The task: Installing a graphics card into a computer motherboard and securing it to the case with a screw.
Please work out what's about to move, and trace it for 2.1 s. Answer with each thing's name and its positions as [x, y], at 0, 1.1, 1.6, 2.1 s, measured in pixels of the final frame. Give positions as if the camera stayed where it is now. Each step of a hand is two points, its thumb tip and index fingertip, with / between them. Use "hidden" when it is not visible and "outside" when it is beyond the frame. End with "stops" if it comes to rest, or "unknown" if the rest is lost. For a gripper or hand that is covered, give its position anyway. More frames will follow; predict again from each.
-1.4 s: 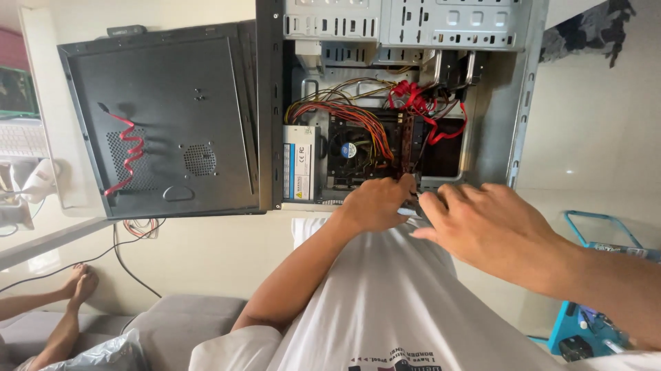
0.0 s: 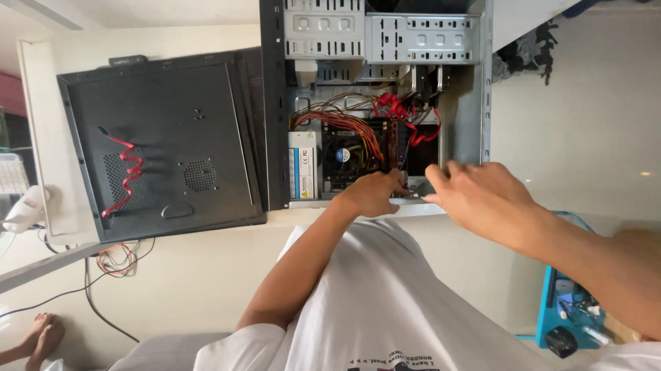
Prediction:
screwdriver with black and green handle: [438, 185] [432, 197] [427, 197] [424, 200]
left hand: [397, 208]/[400, 184] [397, 206]/[398, 181] [388, 209]/[403, 178] [377, 205]/[405, 181]
right hand: [437, 198]/[439, 182] [438, 208]/[453, 196] [455, 214]/[448, 201] [443, 222]/[446, 205]

